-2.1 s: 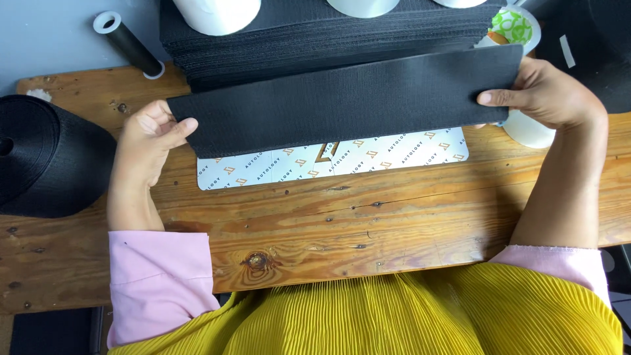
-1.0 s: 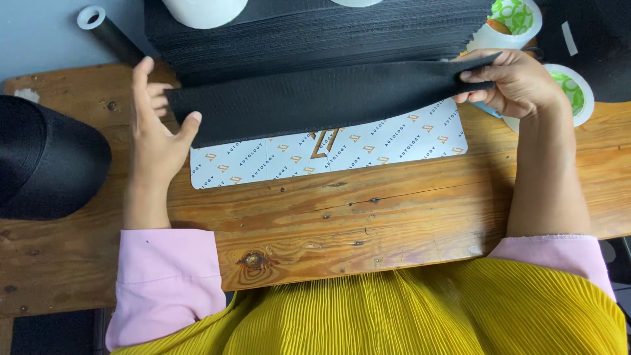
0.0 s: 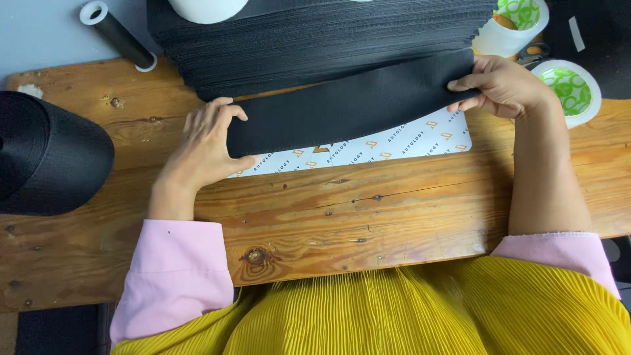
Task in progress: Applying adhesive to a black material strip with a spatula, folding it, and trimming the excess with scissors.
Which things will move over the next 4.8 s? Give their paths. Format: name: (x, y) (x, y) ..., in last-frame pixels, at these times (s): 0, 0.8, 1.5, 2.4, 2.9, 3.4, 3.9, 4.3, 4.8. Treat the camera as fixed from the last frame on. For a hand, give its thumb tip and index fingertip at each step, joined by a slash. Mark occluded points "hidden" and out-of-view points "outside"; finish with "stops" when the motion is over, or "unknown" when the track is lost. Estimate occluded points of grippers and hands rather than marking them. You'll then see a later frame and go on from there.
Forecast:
black textured strip with logo: (335, 111) (334, 116) (335, 119) (321, 148) (330, 137) (318, 102) (318, 115) stops
white printed Autology sheet: (331, 154) (331, 154) (331, 154) (325, 115) (332, 104) (319, 86) (318, 93) stops
left hand: (252, 162)/(242, 120) (218, 165)/(224, 129) (215, 166)/(224, 127) (237, 171)/(232, 127) (236, 151)/(219, 109) (200, 116)/(187, 108) (198, 121)/(183, 109) (198, 122)/(179, 117) (189, 116)/(172, 117)
right hand: (450, 88)/(436, 74) (447, 96)/(444, 98) (451, 100)/(452, 104) (440, 128)/(445, 95) (418, 115)/(422, 100) (446, 79)/(447, 70) (447, 103)/(462, 96) stops

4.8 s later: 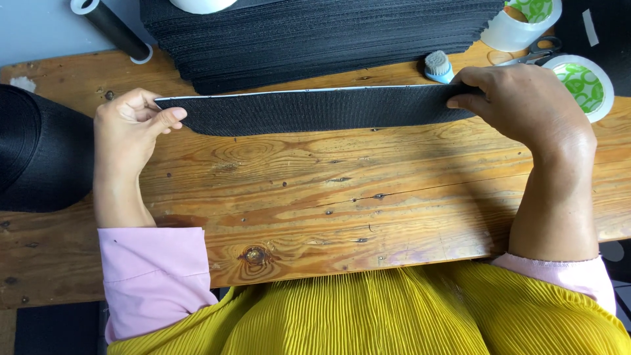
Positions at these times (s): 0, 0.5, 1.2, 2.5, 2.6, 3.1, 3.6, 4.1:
left hand: (185, 111)/(168, 112) (175, 102)/(169, 102) (175, 99)/(166, 103) (171, 97)/(163, 104) (170, 98)/(162, 103) (165, 96)/(154, 101) (158, 96)/(149, 102) (158, 97)/(145, 99)
right hand: (456, 99)/(468, 93) (455, 100)/(477, 98) (461, 101)/(470, 96) (459, 108)/(481, 115) (462, 109)/(479, 116) (477, 109)/(483, 120) (486, 107)/(491, 112) (484, 105)/(491, 111)

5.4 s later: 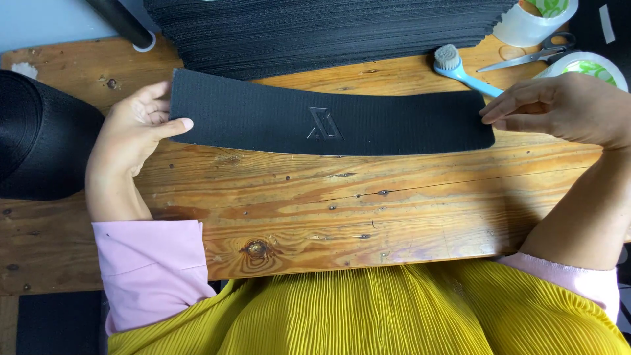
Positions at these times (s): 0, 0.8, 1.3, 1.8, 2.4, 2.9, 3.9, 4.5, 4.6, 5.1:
black textured strip with logo: (327, 123) (331, 121) (337, 130) (338, 131) (328, 132) (271, 97) (230, 82) stops
left hand: (190, 127)/(182, 81) (197, 112)/(187, 95) (207, 111)/(196, 96) (208, 106)/(200, 85) (244, 102)/(226, 78) (151, 74)/(136, 71) (114, 61)/(112, 58) (112, 63)/(114, 55) (113, 62)/(112, 56) (117, 61)/(105, 62)
right hand: (499, 126)/(486, 121) (414, 77)/(414, 72) (295, 99)/(292, 83) (280, 91)/(288, 96) (273, 78)/(278, 82) (386, 121)/(396, 116) (409, 107)/(420, 118) (411, 108)/(431, 117) (411, 107)/(437, 115) (412, 105)/(431, 115)

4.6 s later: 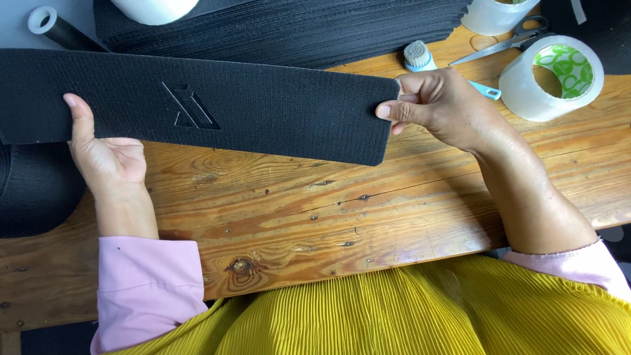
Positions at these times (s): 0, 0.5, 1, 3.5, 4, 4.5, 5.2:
black textured strip with logo: (193, 106) (198, 104) (194, 108) (187, 82) (186, 82) (176, 79) (234, 188)
left hand: (73, 96)/(75, 89) (79, 94)/(70, 95) (86, 87)/(89, 81) outside outside unknown
right hand: (379, 113)/(406, 119) (380, 111)/(400, 119) (365, 138)/(405, 134) (332, 206)/(339, 209) (337, 200)/(348, 199) (329, 201)/(336, 203) (456, 34)/(420, 38)

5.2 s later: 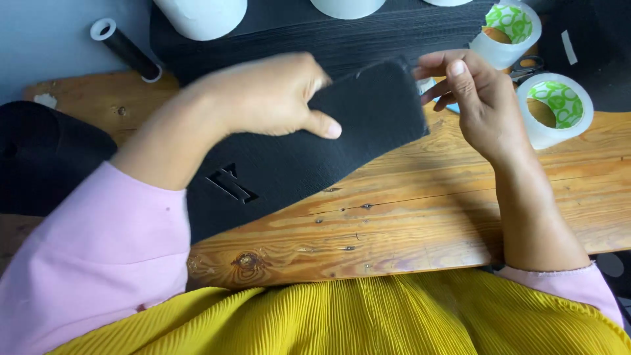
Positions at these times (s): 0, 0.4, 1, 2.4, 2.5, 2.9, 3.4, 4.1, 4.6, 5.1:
black textured strip with logo: (251, 177) (280, 196) (272, 199) (287, 194) stops
left hand: (338, 134)/(299, 122) (329, 163)/(308, 158) (323, 166)/(311, 156) (328, 142)/(315, 149) (328, 142)/(315, 150) (327, 141)/(312, 149) (329, 138)/(299, 148) (329, 141)/(314, 149) stops
right hand: (449, 62)/(420, 64) (361, 140)/(364, 137) (349, 140)/(370, 154) (427, 98)/(429, 100) (438, 99)/(445, 98) (469, 87)/(476, 88) (401, 116)/(404, 110) (470, 87)/(466, 88) (474, 92)/(464, 88) (462, 86)/(463, 81)

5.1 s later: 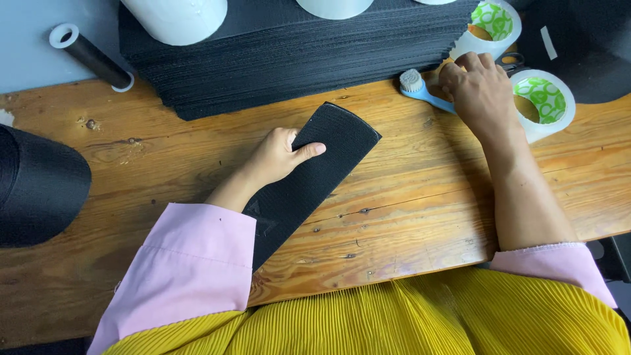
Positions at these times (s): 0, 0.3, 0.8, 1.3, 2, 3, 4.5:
left hand: (323, 147)/(310, 154) (322, 147)/(308, 155) (322, 147)/(308, 156) (323, 148)/(312, 152) (321, 144)/(292, 157) (323, 150)/(301, 156) (324, 149)/(291, 155)
right hand: (450, 85)/(451, 80) (443, 91)/(440, 86) (455, 83)/(451, 81) (435, 86)/(437, 81) (352, 113)/(352, 108) (322, 97)/(321, 96) (358, 82)/(359, 84)

